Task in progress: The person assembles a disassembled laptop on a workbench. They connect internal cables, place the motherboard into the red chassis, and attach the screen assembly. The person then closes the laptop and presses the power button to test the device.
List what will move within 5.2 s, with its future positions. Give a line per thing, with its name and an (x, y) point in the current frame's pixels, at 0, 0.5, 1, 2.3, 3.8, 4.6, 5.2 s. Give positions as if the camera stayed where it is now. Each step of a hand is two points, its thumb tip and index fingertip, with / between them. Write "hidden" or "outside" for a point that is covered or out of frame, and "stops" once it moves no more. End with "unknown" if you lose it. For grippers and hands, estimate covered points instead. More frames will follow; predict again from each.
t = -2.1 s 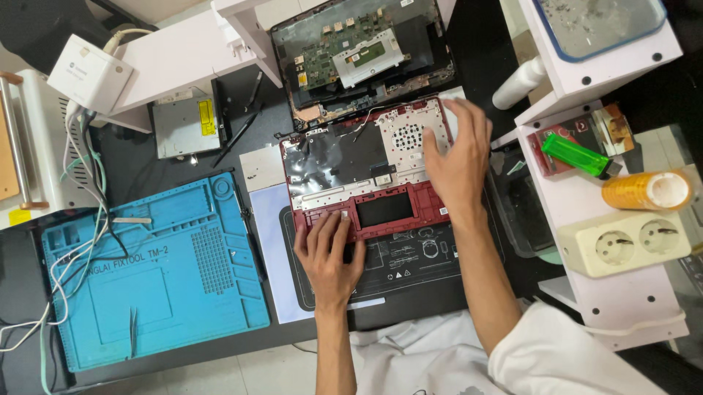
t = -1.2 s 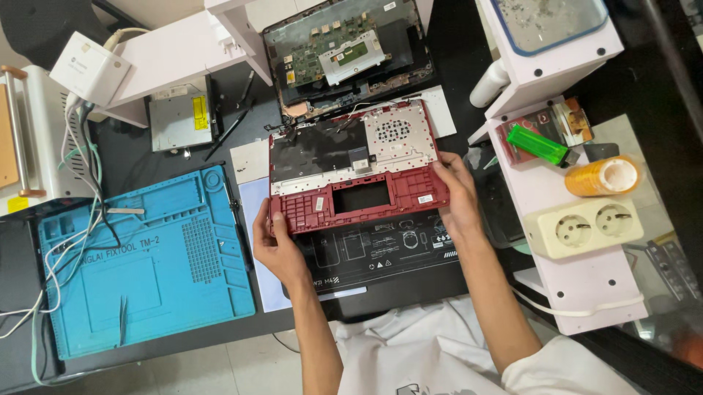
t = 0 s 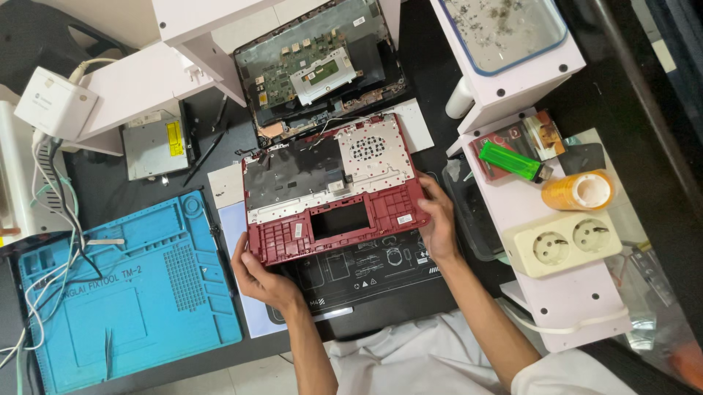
red laptop palmrest with keyboard backplate: (332, 189) (330, 190) (334, 186) (320, 222) (332, 191) (332, 216) (336, 212)
left hand: (242, 254)/(243, 234) (247, 262)/(243, 234) (249, 267)/(244, 243) (229, 283)/(225, 267) (229, 255)/(223, 249) (263, 290)/(256, 270) (260, 234)/(243, 220)
right hand: (424, 200)/(408, 179) (429, 199)/(408, 170) (430, 202)/(408, 174) (410, 238)/(398, 231) (450, 193)/(411, 173) (427, 237)/(401, 202) (425, 218)/(406, 194)

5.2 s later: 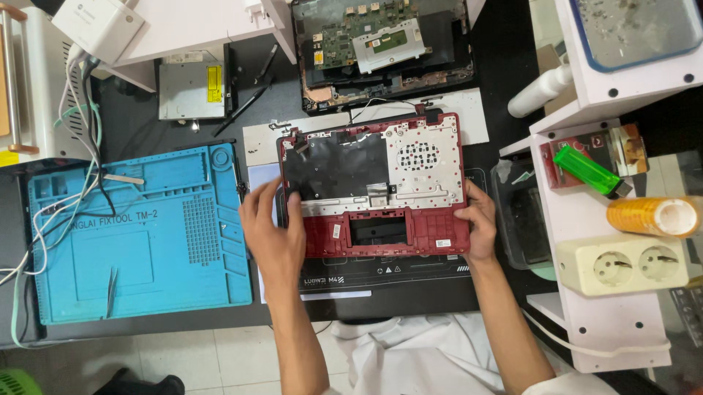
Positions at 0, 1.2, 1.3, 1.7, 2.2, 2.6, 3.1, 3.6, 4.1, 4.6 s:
red laptop palmrest with keyboard backplate: (373, 189) (371, 204) (373, 201) (391, 86) (389, 9) (390, 10) (384, 12) (385, 12) (388, 51) (388, 51)
black Acer screen bezel: hidden hidden hidden (357, 126) (357, 126) (357, 126) (357, 126) (357, 126) (357, 131) (356, 143)
left hand: (294, 196)/(279, 179) (285, 231)/(275, 217) (278, 229)/(263, 207) (283, 100)/(275, 79) (288, 58)/(286, 53) (323, 83)/(298, 51) (310, 72)/(300, 51) (317, 70)/(305, 49) (286, 182)/(264, 165) (305, 188)/(278, 170)
right hand: (462, 212)/(445, 184) (475, 210)/(470, 197) (479, 201)/(471, 183) (500, 106)/(484, 73) (497, 17)/outside (479, 16)/outside (472, 20)/outside (471, 29)/(484, 4) (441, 151)/(459, 123) (434, 171)/(439, 148)

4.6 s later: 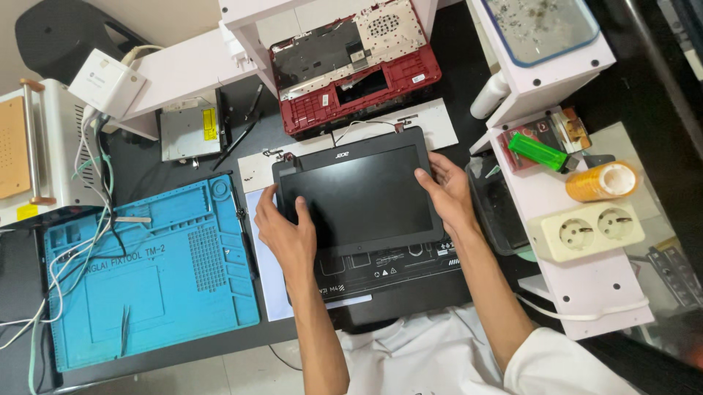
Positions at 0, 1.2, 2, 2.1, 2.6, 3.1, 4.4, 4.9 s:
laptop screen assembly: (358, 195) (328, 205) (367, 200) (365, 196) (361, 187) (364, 188) (378, 184) (375, 178)
black Acer screen bezel: (343, 155) (376, 263) (380, 249) (379, 245) (378, 238) (381, 236) (389, 229) (385, 224)
left hand: (300, 199)/(274, 186) (294, 157)/(295, 150) (294, 216)/(287, 203) (296, 213)/(287, 199) (304, 215)/(288, 193) (310, 217)/(292, 195) (340, 258)/(323, 235) (332, 249)/(324, 237)
right hand: (416, 172)/(418, 150) (490, 208)/(434, 182) (439, 186)/(437, 176) (438, 180)/(436, 171) (431, 174)/(439, 150) (434, 180)/(444, 152) (458, 234)/(460, 215) (454, 227)/(455, 217)

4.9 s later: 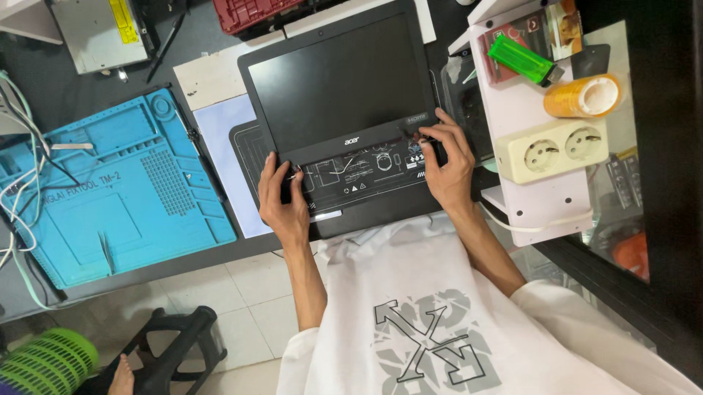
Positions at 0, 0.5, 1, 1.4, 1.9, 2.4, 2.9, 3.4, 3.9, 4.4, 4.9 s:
left hand: (297, 175)/(286, 164) (296, 174)/(285, 169) (304, 175)/(284, 165) (351, 158)/(345, 134) (352, 156)/(344, 122) (352, 161)/(344, 120) (354, 158)/(350, 120) (354, 155)/(353, 123) (357, 162)/(349, 129) (360, 161)/(348, 129) (364, 162)/(351, 132)
right hand: (424, 141)/(425, 130) (421, 140)/(420, 130) (417, 142)/(419, 126) (379, 158)/(372, 126) (373, 151)/(366, 125) (375, 153)/(364, 116) (376, 153)/(366, 118) (373, 154)/(364, 120) (400, 150)/(394, 117) (432, 143)/(441, 113) (367, 169)/(355, 141)

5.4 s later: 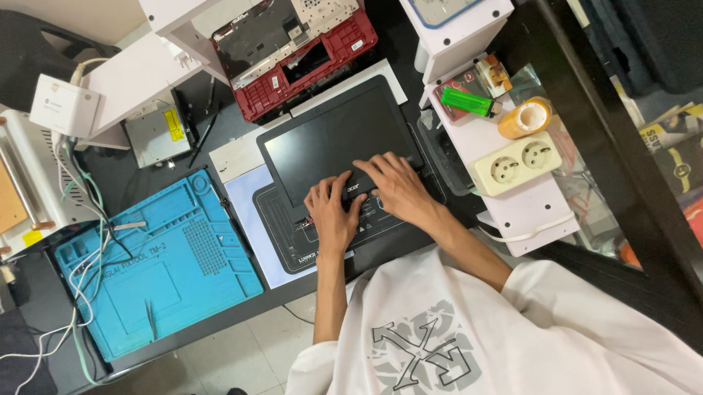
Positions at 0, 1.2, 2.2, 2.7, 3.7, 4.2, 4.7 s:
left hand: (365, 195)/(349, 173) (362, 195)/(358, 170) (362, 193)/(351, 167) (370, 194)/(358, 171) (385, 186)/(380, 159) (383, 186)/(373, 161) (313, 213)/(301, 187)
right hand: (375, 197)/(356, 165) (377, 193)/(358, 153) (375, 189)/(366, 154) (400, 183)/(402, 146) (402, 180)/(396, 151) (397, 185)/(375, 152) (351, 200)/(332, 171)

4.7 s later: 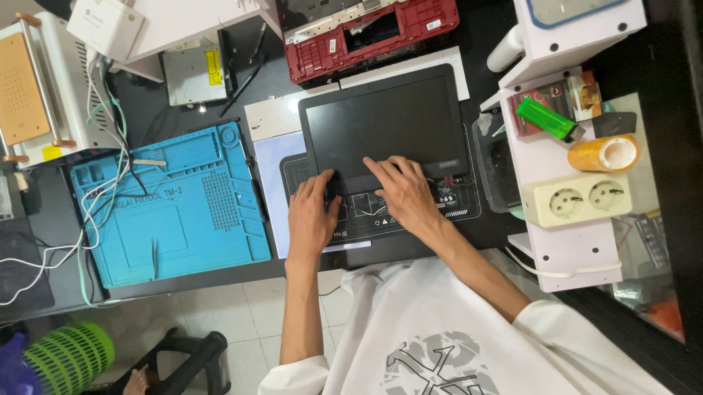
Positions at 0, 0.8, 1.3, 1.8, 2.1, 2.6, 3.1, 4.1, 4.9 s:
black Acer screen bezel: (368, 183) (368, 183) (368, 183) (365, 184) (367, 186) (385, 181) (385, 180) (382, 176) (412, 149)
left hand: (338, 199)/(331, 170) (341, 198)/(340, 174) (364, 193)/(340, 178) (365, 198)/(344, 176) (364, 198)/(342, 178) (363, 192)/(348, 175) (357, 193)/(347, 173) (351, 187)/(344, 171) (349, 167)/(346, 149)
right hand: (379, 194)/(367, 160) (378, 193)/(370, 167) (369, 196)/(374, 175) (370, 198)/(373, 175) (370, 198)/(375, 179) (378, 196)/(383, 171) (387, 193)/(385, 174) (367, 188)/(370, 150) (365, 183)/(370, 140)

